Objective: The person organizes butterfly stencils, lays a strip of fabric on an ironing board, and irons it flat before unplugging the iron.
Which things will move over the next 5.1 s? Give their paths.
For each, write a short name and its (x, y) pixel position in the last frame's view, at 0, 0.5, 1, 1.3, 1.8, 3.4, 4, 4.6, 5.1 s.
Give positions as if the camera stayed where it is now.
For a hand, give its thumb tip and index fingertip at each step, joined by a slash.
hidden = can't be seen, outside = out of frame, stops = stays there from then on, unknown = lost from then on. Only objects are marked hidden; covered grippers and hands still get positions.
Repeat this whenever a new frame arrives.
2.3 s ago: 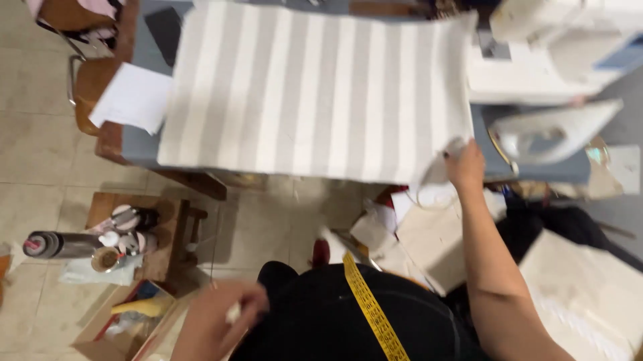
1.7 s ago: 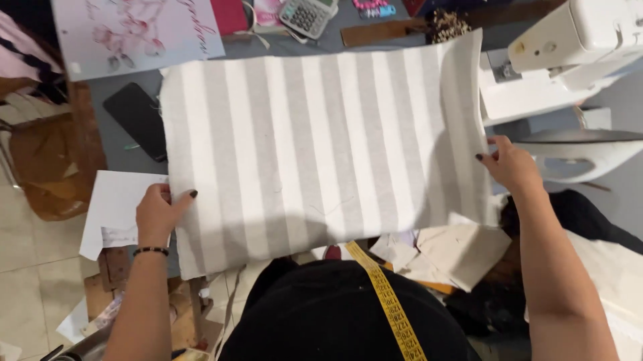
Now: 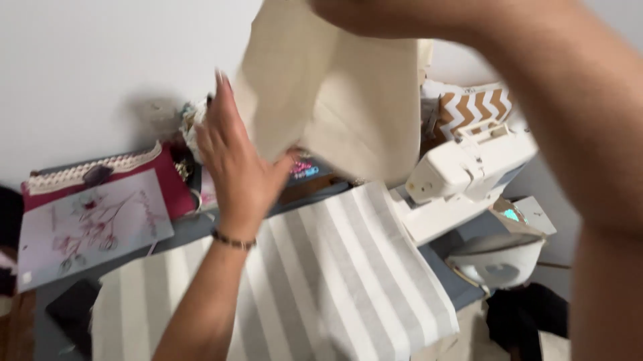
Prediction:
cream fabric strip: hidden (260, 226) (268, 300) (275, 317) (242, 344) (256, 349) (251, 351) (247, 353) (246, 347)
white clothes iron: (497, 261) (497, 261) (497, 261) (497, 261) (497, 261) (496, 255) (358, 329) (307, 357) outside
left hand: (297, 150)/(222, 92) (127, 239)/(137, 230) outside outside outside/(73, 360) unknown

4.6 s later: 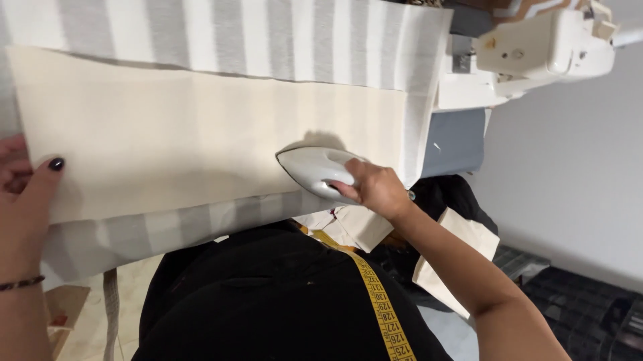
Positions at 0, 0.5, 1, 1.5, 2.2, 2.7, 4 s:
cream fabric strip: (206, 140) (211, 134) (226, 116) (240, 110) (241, 130) stops
white clothes iron: (323, 172) (252, 178) (183, 181) (96, 195) (132, 194) (391, 151) (413, 131)
left hand: (54, 163)/(30, 143) (48, 170)/(30, 150) (39, 169)/(24, 148) (38, 177)/(9, 158) (64, 197)/(53, 170) (116, 188)/(98, 155) (241, 101)/(210, 72)
right hand: (332, 187)/(336, 157) (274, 188)/(273, 154) (215, 180)/(238, 159) (129, 185)/(174, 159) (156, 203)/(198, 165) (410, 126)/(409, 150) (418, 115)/(426, 133)

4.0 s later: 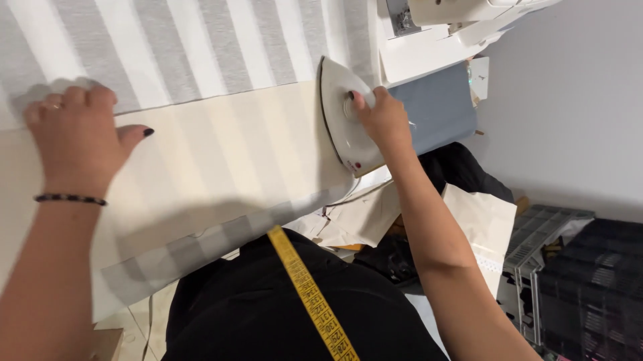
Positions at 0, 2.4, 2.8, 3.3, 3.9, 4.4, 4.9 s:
cream fabric strip: (176, 165) (159, 135) (171, 139) (195, 131) stops
white clothes iron: (349, 115) (465, 124) stops
left hand: (147, 130)/(104, 107) outside (241, 195)/(242, 186) (325, 158)/(319, 160) (322, 156)/(319, 156) (332, 203)/(331, 169) (332, 199)/(331, 165)
right hand: (357, 93)/(375, 111) (335, 145)/(328, 145) (338, 158)/(336, 153) (339, 155)/(341, 150) (335, 153)/(342, 150) (335, 152)/(344, 151) (345, 149)/(355, 143)

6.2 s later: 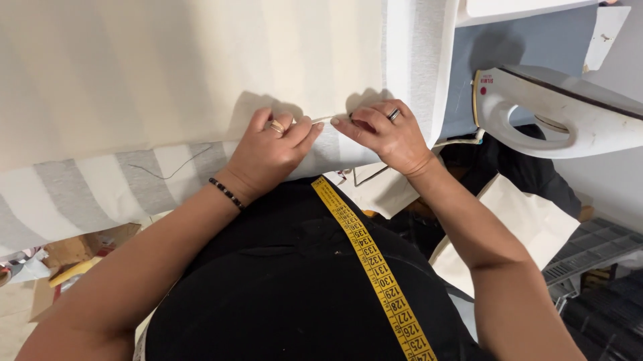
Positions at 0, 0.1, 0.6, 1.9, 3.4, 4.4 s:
white clothes iron: (553, 112) (553, 112) (553, 112) (553, 112) (425, 131) (401, 123)
left hand: (311, 131)/(315, 129) (308, 130)/(314, 126) (312, 116)/(312, 118) (338, 109)/(344, 106) (330, 120)/(348, 110) (290, 112)/(283, 128)
right hand: (353, 118)/(341, 123) (354, 119)/(342, 122) (363, 122)/(362, 114) (364, 104)/(372, 103) (421, 139)/(419, 111) (400, 138)/(391, 105)

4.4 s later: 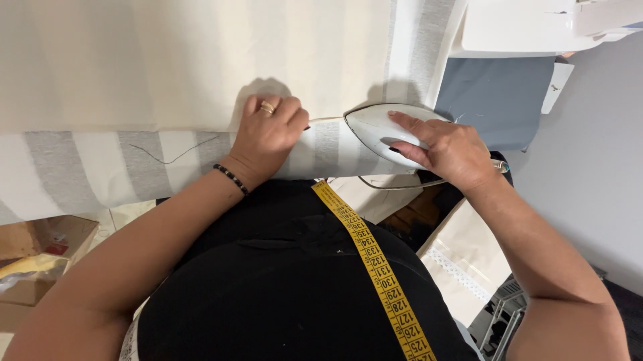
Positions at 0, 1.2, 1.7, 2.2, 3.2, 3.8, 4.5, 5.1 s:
cream fabric strip: (186, 60) (185, 56) (183, 53) (183, 42) (239, 39) stops
white clothes iron: (397, 133) (377, 126) (373, 125) (415, 160) (476, 115) (475, 121) stops
left hand: (302, 110)/(292, 125) (293, 103)/(279, 109) (286, 116)/(275, 119) (283, 125)/(274, 123) (294, 139)/(290, 127) (362, 202)/(374, 170) (396, 275)/(391, 275) (428, 257)/(420, 251)
right hand: (397, 146)/(392, 115) (366, 145)/(359, 114) (361, 143)/(355, 111) (414, 154)/(417, 126) (466, 148)/(505, 132) (372, 184)/(369, 176) (420, 217)/(419, 211) (398, 304)/(399, 293)

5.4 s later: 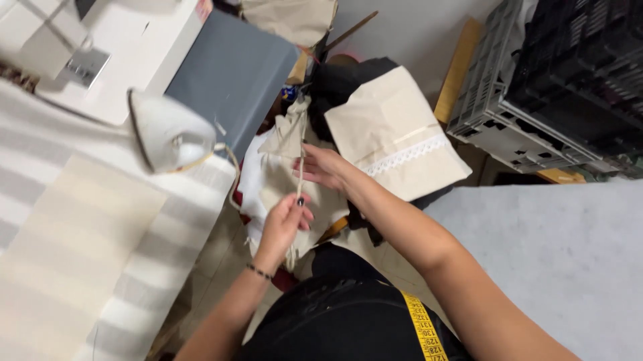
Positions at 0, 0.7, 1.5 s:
left hand: (298, 202)/(308, 197) (328, 168)/(334, 163) outside
right hand: (301, 142)/(301, 148) outside outside/(498, 7)

